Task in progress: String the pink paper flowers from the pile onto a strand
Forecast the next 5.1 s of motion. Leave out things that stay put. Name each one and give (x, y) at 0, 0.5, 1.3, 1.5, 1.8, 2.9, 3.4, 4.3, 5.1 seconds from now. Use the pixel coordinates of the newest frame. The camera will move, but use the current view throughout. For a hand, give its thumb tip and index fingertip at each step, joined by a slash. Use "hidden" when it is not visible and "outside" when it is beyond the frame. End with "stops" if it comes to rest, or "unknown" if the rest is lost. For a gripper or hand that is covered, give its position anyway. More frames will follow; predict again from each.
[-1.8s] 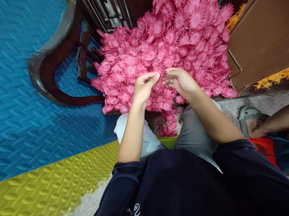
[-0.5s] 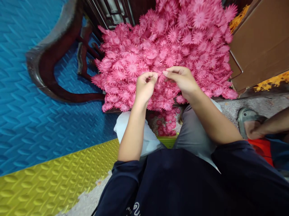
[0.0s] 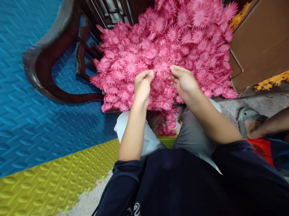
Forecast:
stack of pink paper flowers: (162, 68) (173, 62) (161, 70) (161, 72) (162, 72) (162, 75) (164, 73) (165, 71) (164, 67)
left hand: (156, 67)/(154, 76) (159, 67)/(160, 73) (152, 61)/(149, 71) (154, 60)/(152, 73) (163, 72)/(158, 77) (136, 60)/(131, 58) (165, 71)/(164, 71) (160, 70)/(163, 71) (150, 61)/(149, 73)
right hand: (169, 67)/(167, 66) (176, 65)/(174, 62) (166, 68)/(166, 71) (166, 68)/(166, 71) (166, 67)/(165, 70) (170, 72)/(168, 70) (166, 71)/(165, 71) (167, 68)/(166, 68) (172, 69)/(171, 67)

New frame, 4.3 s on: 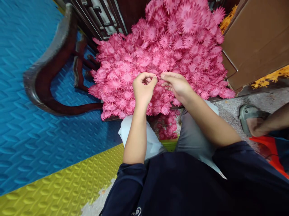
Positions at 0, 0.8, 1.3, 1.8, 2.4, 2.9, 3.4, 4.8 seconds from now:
stack of pink paper flowers: (159, 78) (158, 74) (160, 75) (159, 75) (159, 78) (158, 76) (160, 79) (155, 72)
pink paper flower: hidden hidden (147, 75) (127, 66) hidden hidden hidden hidden
left hand: (154, 77)/(156, 78) (144, 69)/(144, 81) (141, 67)/(143, 76) (132, 64)/(131, 69) (159, 77)/(156, 79) (156, 76)/(158, 76) (158, 78)/(160, 80) (141, 68)/(142, 76)
right hand: (161, 75)/(160, 75) (166, 75)/(165, 74) (167, 77)/(166, 74) (167, 75)/(165, 74) (161, 77)/(159, 76) (161, 77)/(160, 76) (162, 77)/(161, 76) (159, 74)/(158, 77)

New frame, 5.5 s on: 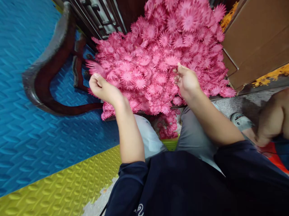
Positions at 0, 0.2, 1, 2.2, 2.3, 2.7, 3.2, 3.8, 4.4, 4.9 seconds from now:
stack of pink paper flowers: (172, 61) (159, 75) (159, 77) (159, 79) (159, 79) (161, 76) (160, 78) (160, 79) (159, 78) (157, 79)
left hand: (91, 70)/(105, 77) (120, 66)/(118, 69) (158, 76)/(157, 79) (160, 77)/(159, 79) (159, 76)/(158, 79) (157, 74)/(157, 82) (156, 80)/(158, 80) (156, 78)/(157, 79) (157, 76)/(157, 78) (157, 75)/(155, 81)
right hand: (176, 66)/(172, 68) (166, 74)/(165, 76) (161, 76)/(159, 75) (158, 75)/(160, 76) (159, 73)/(160, 75) (166, 70)/(165, 74) (159, 69)/(159, 75) (161, 72)/(162, 76) (160, 73)/(161, 76) (159, 77)/(160, 77)

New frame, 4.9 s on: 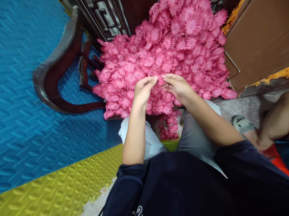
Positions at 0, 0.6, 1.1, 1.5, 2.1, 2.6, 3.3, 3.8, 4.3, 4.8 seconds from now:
stack of pink paper flowers: (160, 80) (161, 75) (176, 63) (163, 75) (159, 75) (171, 70) (162, 78) (160, 77) (160, 80) (160, 79)
pink paper flower: hidden (149, 75) (108, 74) hidden hidden hidden hidden hidden hidden hidden
left hand: (160, 76)/(158, 81) (143, 69)/(143, 81) (113, 73)/(120, 78) (166, 76)/(158, 71) (152, 71)/(151, 78) unknown
right hand: (162, 77)/(163, 77) (167, 73)/(167, 77) (182, 66)/(178, 67) (165, 76)/(169, 78) (164, 74)/(167, 76) (174, 71)/(175, 74) (164, 75)/(164, 77) (163, 76)/(163, 76) stops

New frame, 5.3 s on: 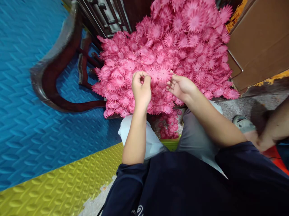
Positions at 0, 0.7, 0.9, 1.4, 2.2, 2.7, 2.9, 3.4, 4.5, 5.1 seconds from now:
stack of pink paper flowers: (163, 73) (161, 78) (162, 79) (161, 80) (162, 74) (167, 70) (182, 68) (161, 76) stops
pink paper flower: hidden hidden hidden hidden hidden (156, 73) (141, 77) hidden hidden hidden
left hand: (148, 74)/(148, 80) (160, 76)/(160, 78) (162, 78)/(163, 79) (162, 77)/(161, 78) (155, 72)/(155, 80) (152, 66)/(152, 79) (130, 68)/(137, 80) (159, 71)/(157, 78) (162, 75)/(163, 80) (159, 74)/(161, 76)
right hand: (170, 76)/(169, 74) (163, 76)/(164, 78) (163, 76)/(163, 77) (161, 76)/(161, 76) (168, 74)/(169, 76) (172, 70)/(171, 71) (184, 64)/(179, 67) (164, 74)/(163, 75) (164, 72)/(163, 76) (159, 74)/(163, 76)

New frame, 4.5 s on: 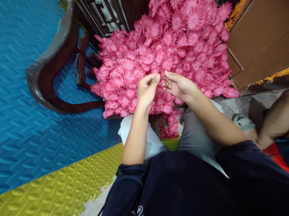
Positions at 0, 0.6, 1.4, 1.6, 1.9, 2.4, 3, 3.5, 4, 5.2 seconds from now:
left hand: (161, 74)/(162, 79) (158, 73)/(160, 76) (133, 67)/(129, 68) (159, 72)/(155, 74) (158, 73)/(156, 77) (162, 75)/(156, 76) (165, 75)/(158, 72) (161, 73)/(158, 77) (159, 70)/(158, 78) (159, 73)/(153, 80)
right hand: (163, 71)/(163, 76) (159, 73)/(163, 75) (167, 70)/(170, 73) (162, 75)/(166, 76) (160, 77)/(164, 77) (157, 76)/(162, 81) (162, 67)/(165, 82) (161, 73)/(162, 75) (162, 72)/(163, 70) (156, 78)/(157, 76)

